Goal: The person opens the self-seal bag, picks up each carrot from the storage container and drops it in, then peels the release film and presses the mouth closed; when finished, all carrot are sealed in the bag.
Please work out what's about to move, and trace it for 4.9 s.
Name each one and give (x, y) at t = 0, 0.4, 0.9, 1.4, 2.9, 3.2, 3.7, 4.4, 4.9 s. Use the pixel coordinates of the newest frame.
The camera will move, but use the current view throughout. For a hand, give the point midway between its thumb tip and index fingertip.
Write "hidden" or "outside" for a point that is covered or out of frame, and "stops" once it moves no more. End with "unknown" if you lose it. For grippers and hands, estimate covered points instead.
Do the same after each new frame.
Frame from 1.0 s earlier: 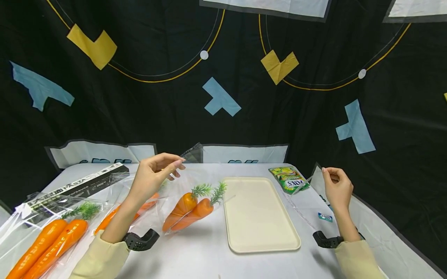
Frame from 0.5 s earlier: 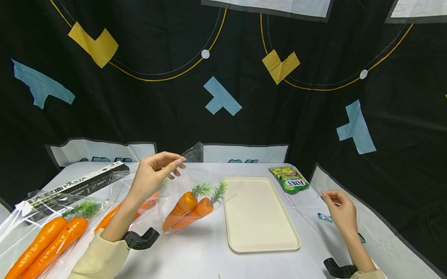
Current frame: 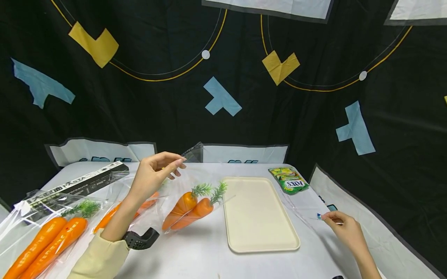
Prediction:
clear self-seal bag with two short carrots: (193, 198) (194, 198) (193, 197) (196, 195) (208, 184) (210, 185) (203, 194) (201, 198) (199, 202)
left hand: (177, 162) (178, 162) (178, 161) (180, 158) (171, 153) (168, 158) (168, 162) (165, 163) (161, 170)
right hand: (316, 215) (312, 223) (299, 211) (270, 200) (238, 171) (239, 168) (239, 169) (240, 168) (238, 176)

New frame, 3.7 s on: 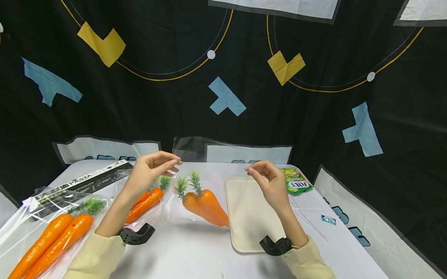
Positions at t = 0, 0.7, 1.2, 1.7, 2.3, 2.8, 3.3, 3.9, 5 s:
clear self-seal bag with two short carrots: (207, 194) (206, 197) (203, 202) (203, 203) (203, 202) (202, 201) (197, 198) (196, 197) (195, 204)
left hand: (173, 161) (170, 163) (166, 169) (164, 167) (167, 172) (164, 170) (165, 164) (172, 164) (172, 175)
right hand: (244, 169) (245, 168) (243, 177) (240, 178) (236, 180) (235, 178) (225, 168) (219, 165) (216, 179)

